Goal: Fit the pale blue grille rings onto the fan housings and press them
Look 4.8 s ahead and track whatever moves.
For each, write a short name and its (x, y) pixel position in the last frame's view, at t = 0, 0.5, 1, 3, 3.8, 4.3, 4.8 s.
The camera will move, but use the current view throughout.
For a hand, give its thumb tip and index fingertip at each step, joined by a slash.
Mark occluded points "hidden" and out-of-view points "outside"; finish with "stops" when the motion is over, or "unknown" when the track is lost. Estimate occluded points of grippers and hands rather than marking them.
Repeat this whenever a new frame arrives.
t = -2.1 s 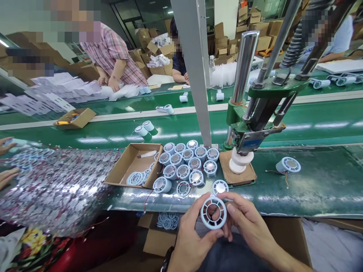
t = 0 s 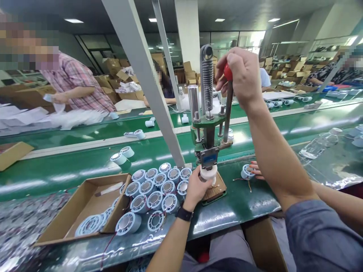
pale blue fan housing: (208, 180) (209, 181) (209, 179) (268, 165) stops
press lever with red knob: (229, 102) (253, 128) (245, 117) (234, 102) (234, 102) hidden hidden
pale blue grille ring: hidden hidden hidden (189, 215) (190, 215) (191, 215) (162, 247)
pale blue fan housing: hidden hidden hidden (229, 160) (149, 170) (152, 170) (157, 175)
left hand: (212, 179)/(209, 168) (214, 183)/(206, 166) (213, 185)/(207, 169) (194, 217)/(194, 205) (194, 223)/(192, 210) (197, 222)/(192, 207) (166, 253)/(162, 237)
right hand: (240, 39)/(215, 65) (279, 118)/(254, 103) (262, 114)/(287, 64) (221, 154)/(222, 149) (147, 177)/(139, 168) (142, 177)/(144, 165) (169, 223)/(163, 224)

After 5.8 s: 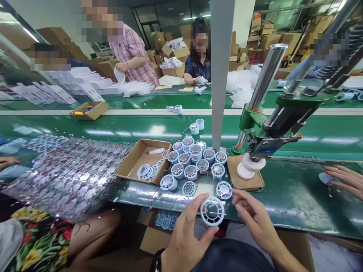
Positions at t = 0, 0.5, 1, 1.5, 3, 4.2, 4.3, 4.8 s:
pale blue grille ring: (212, 211) (218, 216) (219, 221) (219, 225) (221, 226) (215, 220) (217, 214) (197, 203)
left hand: (211, 221)/(200, 195) (217, 225)/(205, 200) (223, 238)/(205, 203) (223, 246)/(199, 211) (226, 247)/(198, 204) (204, 207)/(211, 212) (216, 220)/(211, 200) (201, 208)/(194, 191)
right hand: (236, 203)/(228, 191) (229, 205)/(218, 205) (226, 218)/(218, 208) (227, 230)/(219, 209) (231, 221)/(220, 213) (216, 214)/(208, 210) (221, 207)/(211, 204) (217, 196)/(218, 183)

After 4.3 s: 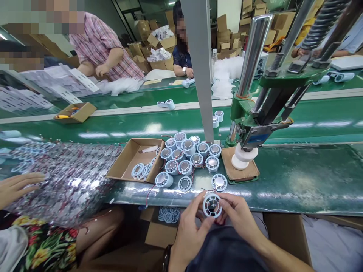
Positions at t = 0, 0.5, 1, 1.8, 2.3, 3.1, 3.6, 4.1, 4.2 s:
press lever with red knob: (332, 42) (332, 42) (332, 42) (332, 42) (332, 42) outside outside (337, 24) (337, 24)
pale blue grille ring: (212, 206) (194, 196) (211, 192) (212, 191) (221, 178) hidden hidden (248, 161) (250, 160)
pale blue fan housing: (219, 183) (219, 183) (212, 196) (213, 194) (220, 180) (244, 165) (240, 169) (246, 161) (249, 161)
left hand: (211, 211)/(206, 192) (197, 201)/(190, 186) (211, 199)/(209, 182) (213, 199)/(212, 181) (224, 186)/(221, 168) (249, 168)/(243, 145) (238, 173)/(234, 155) (189, 185)/(187, 183) (189, 188)/(188, 188)
right hand: (215, 199)/(206, 197) (213, 188)/(213, 176) (219, 200)/(212, 179) (219, 199)/(215, 177) (295, 129)/(315, 83) unknown

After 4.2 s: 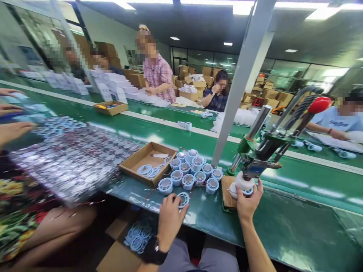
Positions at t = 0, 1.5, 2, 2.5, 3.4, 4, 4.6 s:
pale blue grille ring: (247, 190) (299, 203) stops
pale blue fan housing: (246, 190) (295, 204) stops
pale blue grille ring: (183, 199) (194, 209) (194, 208) (195, 208) (194, 210) (183, 206) (205, 208)
pale blue fan housing: hidden hidden hidden hidden hidden (216, 196) (209, 214)
left hand: (185, 203)/(183, 204) (196, 217)/(199, 201) (197, 215)/(198, 199) (198, 213)/(198, 201) (195, 216)/(197, 201) (185, 212)/(182, 194) (210, 220)/(200, 196)

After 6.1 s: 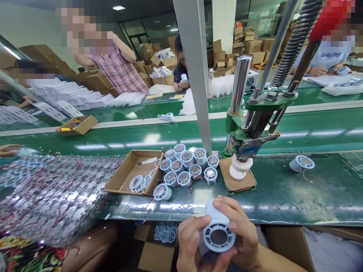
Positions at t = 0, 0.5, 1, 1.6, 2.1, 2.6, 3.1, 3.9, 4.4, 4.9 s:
pale blue grille ring: (219, 236) (213, 243) hidden hidden hidden hidden hidden hidden hidden hidden
pale blue fan housing: (216, 212) (213, 211) (212, 201) (217, 201) (215, 198) stops
pale blue grille ring: hidden hidden hidden hidden (160, 188) (207, 219) (208, 227) (208, 229) (207, 225) (212, 223)
left hand: (227, 243)/(204, 222) (221, 269)/(200, 236) unknown
right hand: (229, 241)/(230, 226) (211, 217)/(216, 195) (210, 205)/(210, 190) (217, 206)/(212, 193) (217, 206)/(214, 193) (219, 215)/(216, 195) (221, 218)/(218, 188) (220, 221)/(221, 187) (216, 219)/(218, 185) (224, 217)/(223, 186)

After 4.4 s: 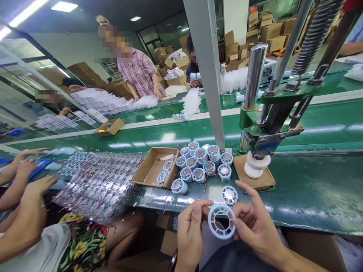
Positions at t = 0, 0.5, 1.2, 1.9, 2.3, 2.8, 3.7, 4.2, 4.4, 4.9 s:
pale blue grille ring: (222, 221) (227, 219) (229, 220) (230, 223) (226, 220) (224, 226) (228, 227) (228, 232) (228, 232) (232, 221)
left hand: (200, 203)/(213, 206) (229, 240)/(216, 204) (232, 235)/(219, 203) (235, 239)/(219, 206) (220, 221)/(219, 205) unknown
right hand: (231, 215)/(232, 183) (239, 214)/(237, 183) (245, 225)/(236, 192) (238, 239)/(235, 211) (230, 236)/(223, 212) (224, 246)/(215, 218) (235, 230)/(230, 228) (234, 231)/(224, 232) (234, 230)/(227, 231) (237, 214)/(235, 212)

